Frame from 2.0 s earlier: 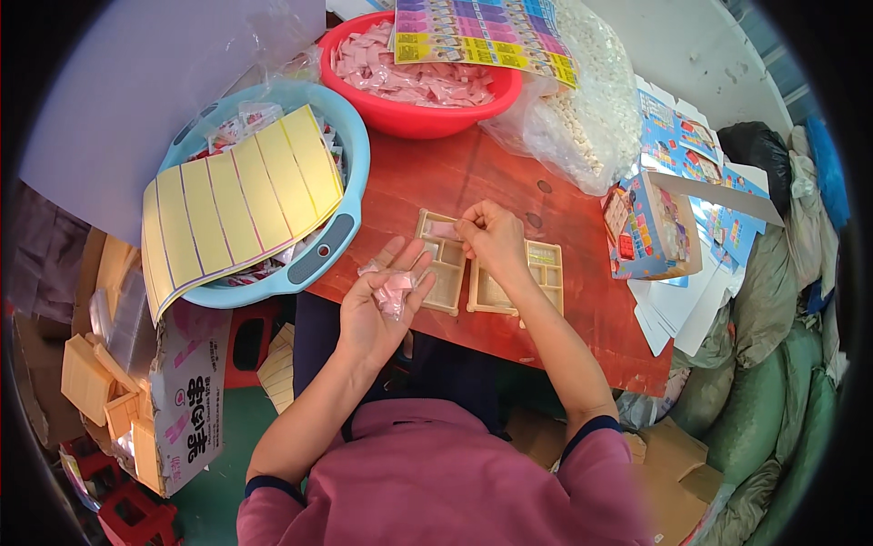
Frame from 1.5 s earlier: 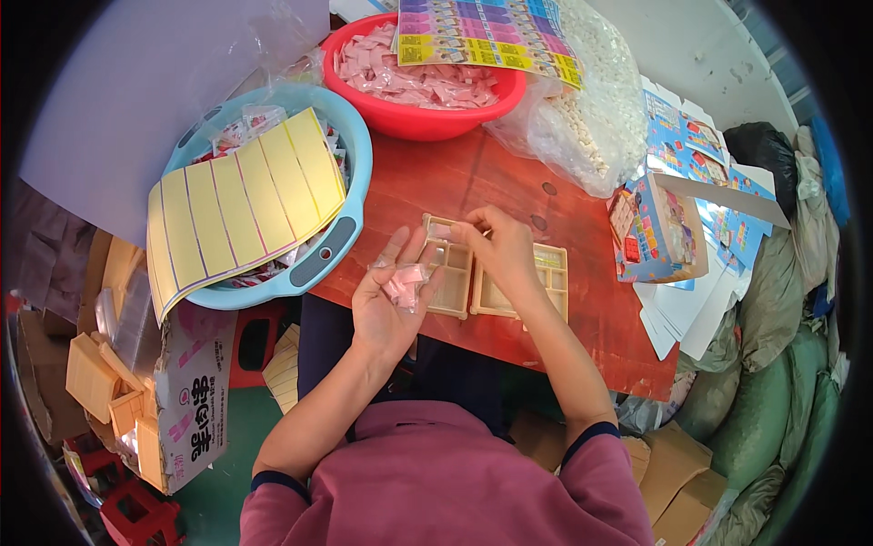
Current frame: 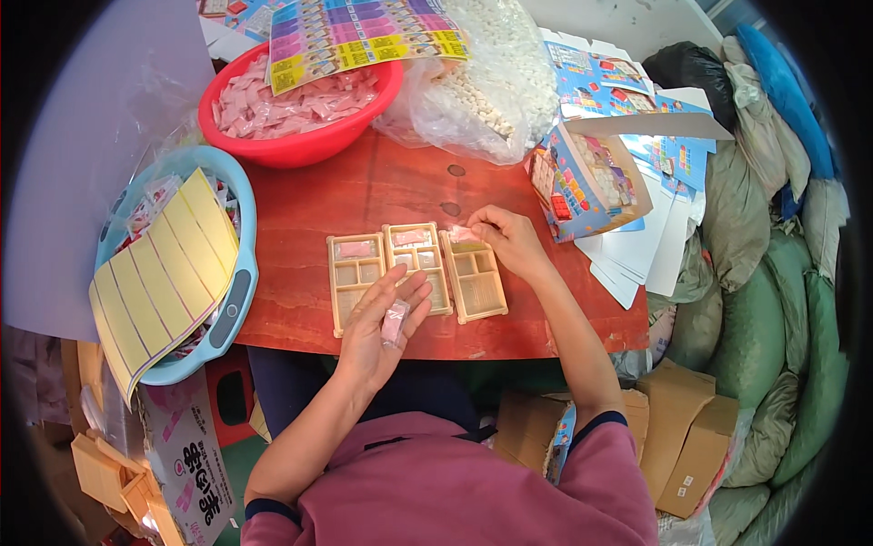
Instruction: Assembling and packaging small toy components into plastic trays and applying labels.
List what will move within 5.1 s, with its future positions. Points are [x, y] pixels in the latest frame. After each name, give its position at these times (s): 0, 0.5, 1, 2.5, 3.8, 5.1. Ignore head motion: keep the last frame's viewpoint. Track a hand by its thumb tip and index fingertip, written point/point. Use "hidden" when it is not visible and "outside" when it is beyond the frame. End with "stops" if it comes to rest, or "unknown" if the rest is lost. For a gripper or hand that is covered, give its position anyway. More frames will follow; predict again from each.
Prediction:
bunch of small pink packets: [394, 322] [314, 291] [134, 119] hidden hidden hidden
yellow label backing sheet: [164, 280] [164, 280] [164, 280] [163, 270] [139, 227] [157, 262]
left hand: [384, 281]/[401, 265] [313, 268]/[315, 205] [132, 97]/[132, 63] [130, 252]/[129, 240] [152, 253]/[148, 251] [161, 263]/[177, 250]
right hand: [474, 226]/[471, 221] [477, 221]/[476, 209] [478, 107]/[478, 107] [483, 66]/[484, 64] [218, 291]/[186, 264] [282, 198]/[278, 186]

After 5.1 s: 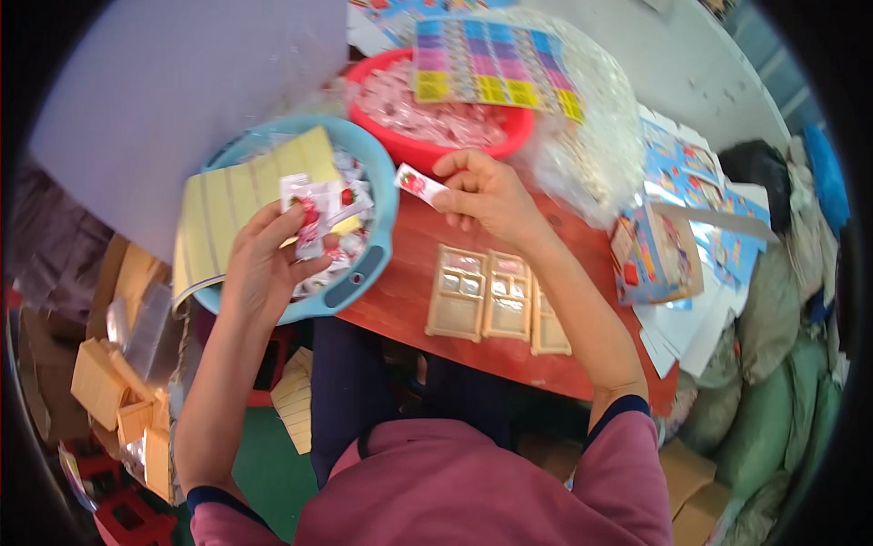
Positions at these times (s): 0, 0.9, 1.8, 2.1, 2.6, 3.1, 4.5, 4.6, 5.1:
bunch of strawberry sachets: [316, 212] [451, 314] [477, 321] [407, 294] [229, 196] hidden hidden hidden hidden
strawberry sachet: [420, 186] [465, 264] stops
strawberry sachet: hidden [486, 306] [518, 267] stops
strawberry sachet: hidden hidden [502, 296] [568, 285] [557, 292] stops
handful of small white tiles: hidden hidden hidden hidden hidden hidden [601, 187] [605, 194] [561, 323]
left hand: [305, 211]/[319, 206] [440, 307]/[448, 306] [477, 313]/[480, 315] [398, 288]/[399, 274] [218, 199]/[214, 186] [286, 265]/[288, 233] [400, 305]/[402, 293] [400, 301]/[401, 288] [539, 350]/[548, 314]
right hand: [435, 200]/[430, 188] [496, 294]/[491, 292] [522, 298]/[520, 292] [575, 281]/[572, 278] [566, 288]/[570, 274] [566, 253]/[569, 244] [602, 161]/[596, 166] [611, 171]/[603, 177] [547, 313]/[548, 307]

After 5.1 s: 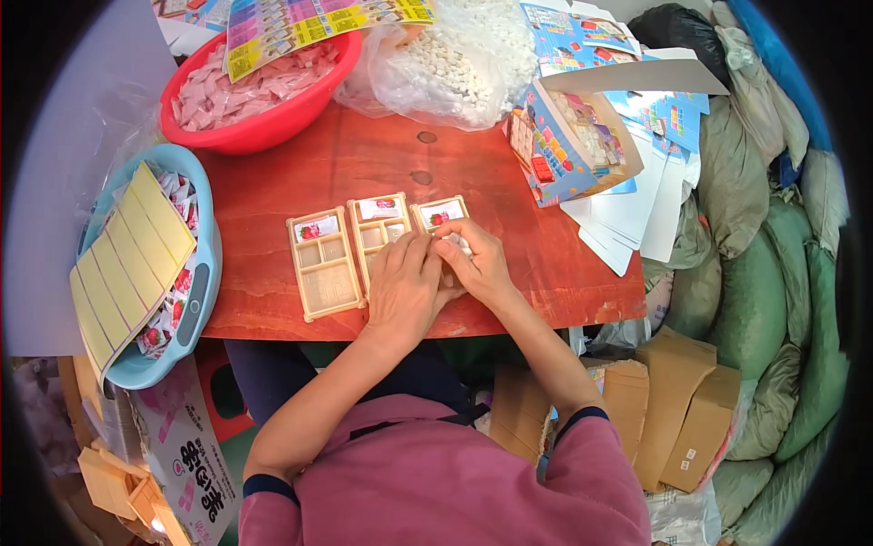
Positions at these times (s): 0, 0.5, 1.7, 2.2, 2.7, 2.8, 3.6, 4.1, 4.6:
handful of small white tiles: [453, 253] [465, 261] [477, 260] stops
left hand: [446, 288]/[438, 245] [452, 279]/[449, 235] [445, 238]/[441, 233] [470, 248]/[466, 243] [425, 282]/[426, 274] [427, 283]/[428, 274] [449, 287]/[459, 263] [359, 338]/[370, 316] [322, 367]/[327, 348]
right hand: [437, 243]/[439, 235] [467, 227]/[461, 228] [481, 235]/[481, 228] [492, 241]/[492, 236] [514, 255]/[515, 247] [509, 258]/[510, 250] [490, 260]/[488, 251] [436, 68]/[437, 60] [442, 65]/[445, 66]

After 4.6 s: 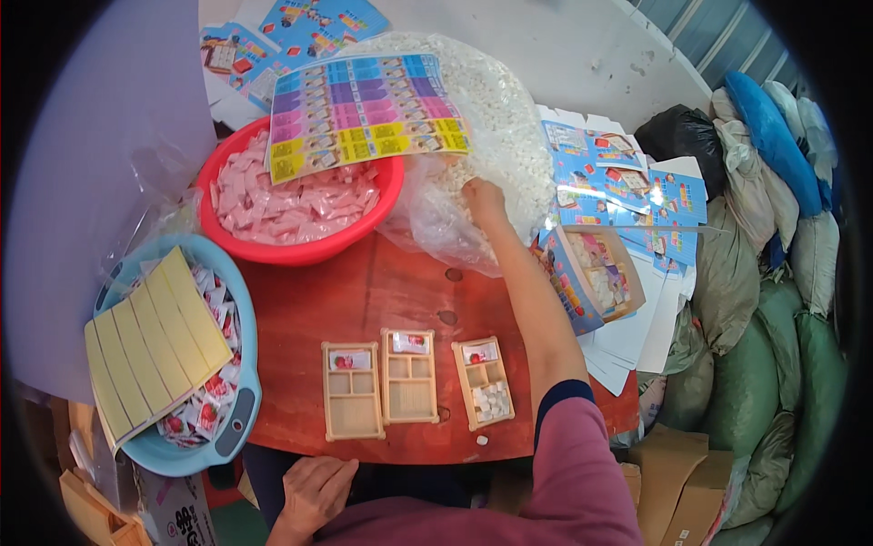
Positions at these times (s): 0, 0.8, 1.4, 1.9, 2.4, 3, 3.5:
handful of small white tiles: [472, 195] [406, 393] [402, 390] [425, 401] stops
left hand: [342, 475]/[352, 462] [403, 412]/[389, 382] [404, 411]/[395, 394] [388, 378]/[386, 372] [399, 386]/[398, 381] [412, 414]/[408, 407] [419, 434]/[421, 420]
right hand: [466, 184]/[468, 184] [398, 392]/[405, 376] [387, 371]/[397, 365] [419, 352]/[408, 361] [476, 430]/[476, 419] [431, 384]/[437, 377] [469, 206]/[468, 206]

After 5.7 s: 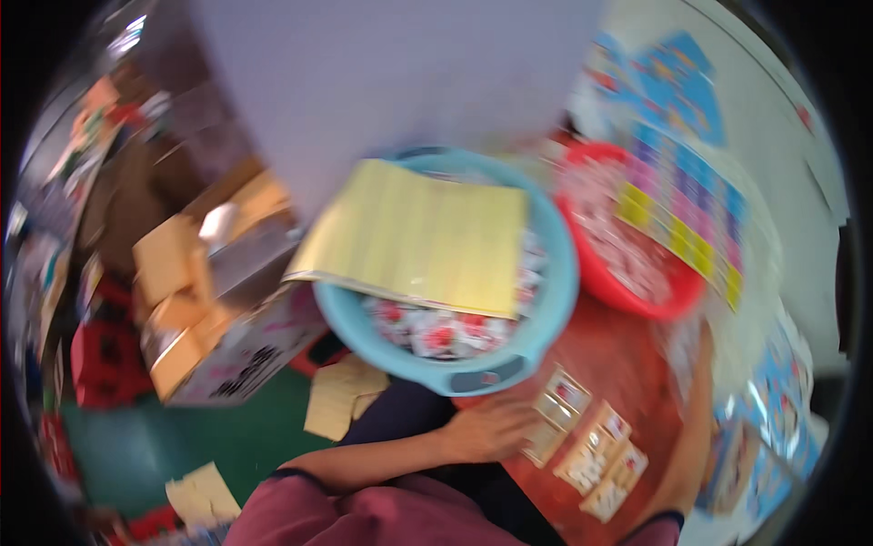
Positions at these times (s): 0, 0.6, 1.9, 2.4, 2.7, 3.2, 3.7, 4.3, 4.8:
handful of small white tiles: [704, 334] [729, 354] [544, 421] [551, 432] stops
left hand: [513, 439]/[524, 416] [520, 437]/[533, 413] [518, 427]/[536, 391] [525, 392]/[543, 386] [541, 414]/[554, 407] [544, 406]/[560, 400] [538, 415]/[557, 409] [520, 418]/[542, 412] [505, 406]/[514, 396]
right hand: [676, 382]/[672, 376] [703, 331]/[706, 327] [539, 422]/[550, 413] [562, 444]/[570, 436] [531, 460]/[539, 453] [564, 434]/[568, 431] [559, 439]/[562, 435] [564, 441]/[567, 432] [590, 407]/[592, 395]

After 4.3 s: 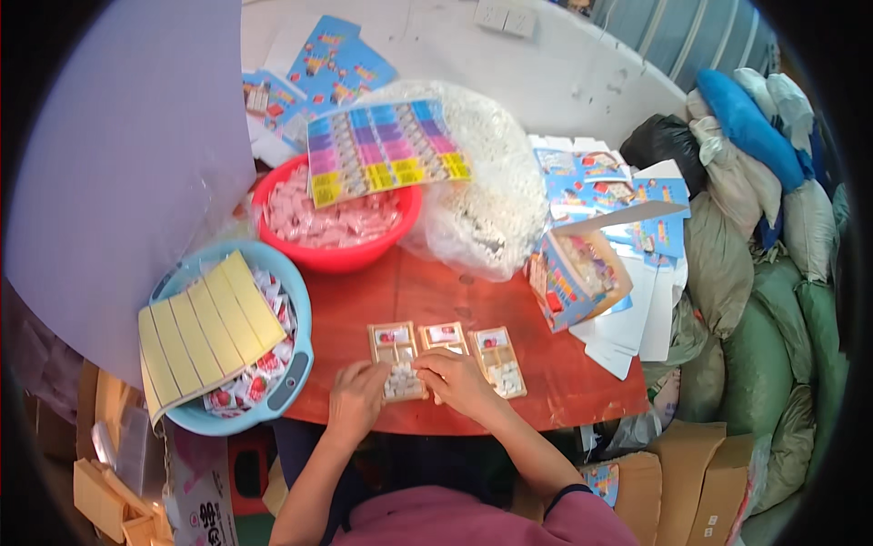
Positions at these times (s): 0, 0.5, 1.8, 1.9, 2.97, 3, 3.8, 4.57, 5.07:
yellow label backing sheet: [209, 330] [209, 330] [197, 313] [207, 314] [224, 350] stops
clear plastic lid: hidden hidden hidden hidden [99, 451] [98, 449] [248, 516] [403, 391] [407, 354]
left hand: [378, 385]/[385, 367] [356, 387]/[355, 375] [252, 375]/[198, 341] [246, 365]/[214, 327] [124, 455]/[121, 456] [123, 446]/[118, 447] outside [367, 364]/[367, 345] [390, 324]/[379, 312]
right hand: [420, 371]/[416, 364] [407, 333]/[403, 324] [227, 272]/[230, 223] [240, 270]/[240, 227] [265, 485]/[257, 483] [265, 488]/[256, 486] [261, 501]/[221, 448] [423, 378]/[425, 363] [422, 351]/[430, 335]

